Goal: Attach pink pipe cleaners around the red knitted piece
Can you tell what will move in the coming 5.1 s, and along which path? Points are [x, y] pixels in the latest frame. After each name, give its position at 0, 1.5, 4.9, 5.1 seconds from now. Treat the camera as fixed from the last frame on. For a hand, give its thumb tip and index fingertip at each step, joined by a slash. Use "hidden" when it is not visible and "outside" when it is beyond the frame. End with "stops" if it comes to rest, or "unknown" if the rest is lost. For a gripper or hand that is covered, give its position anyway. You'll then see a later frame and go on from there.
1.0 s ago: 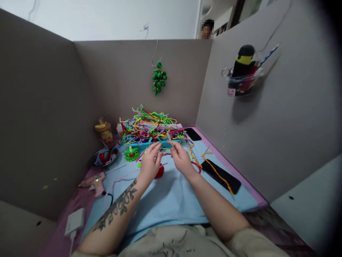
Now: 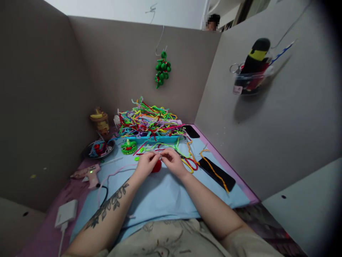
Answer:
pink pipe cleaner: [131, 169] [127, 172] [128, 173] [127, 175]

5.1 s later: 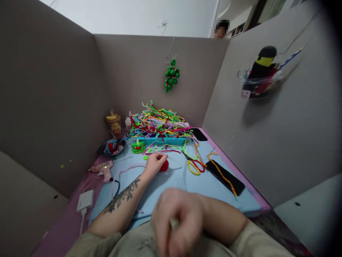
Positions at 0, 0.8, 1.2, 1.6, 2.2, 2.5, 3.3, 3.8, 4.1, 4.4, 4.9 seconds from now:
left hand: [166, 155]/[165, 160] [164, 153]/[165, 155] [166, 154]/[166, 155] [167, 155]/[167, 155] [166, 154]/[166, 157] [166, 154]/[166, 157] [166, 153]/[165, 157] [165, 152]/[165, 156] [164, 151]/[164, 154] stops

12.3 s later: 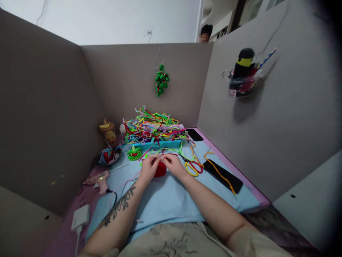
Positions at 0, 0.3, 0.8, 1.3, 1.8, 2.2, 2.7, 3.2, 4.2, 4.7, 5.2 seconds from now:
pink pipe cleaner: [136, 179] [136, 179] [136, 180] [135, 181] [135, 181] [135, 181] [135, 180] [162, 157] stops

